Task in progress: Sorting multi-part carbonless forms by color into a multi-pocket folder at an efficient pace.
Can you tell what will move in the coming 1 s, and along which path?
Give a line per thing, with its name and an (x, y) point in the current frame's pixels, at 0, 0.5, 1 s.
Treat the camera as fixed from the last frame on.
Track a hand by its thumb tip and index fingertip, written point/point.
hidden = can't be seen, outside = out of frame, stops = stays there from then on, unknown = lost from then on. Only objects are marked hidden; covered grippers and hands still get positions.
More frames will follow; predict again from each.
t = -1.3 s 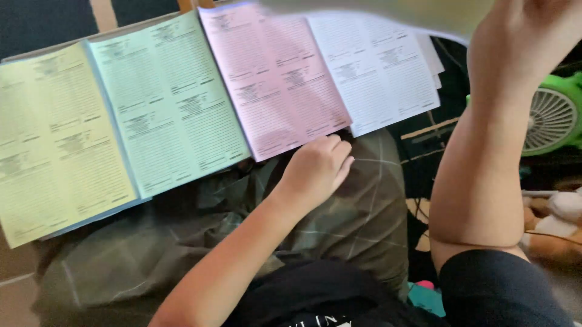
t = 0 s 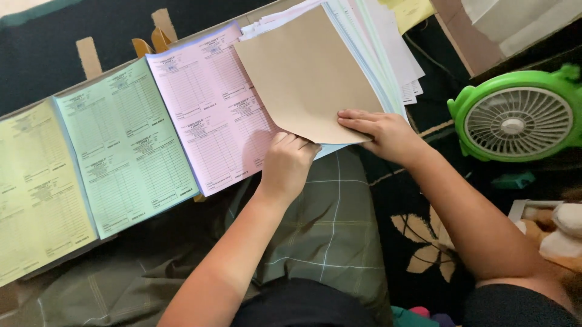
bundle of multicolored forms with tan cover sheet: (316, 74) (312, 71) (201, 92)
left hand: (322, 147)/(315, 150) (310, 136)/(311, 135) (232, 191)/(219, 170)
right hand: (360, 139)/(340, 124) (355, 130)/(341, 119) (261, 139)/(242, 135)

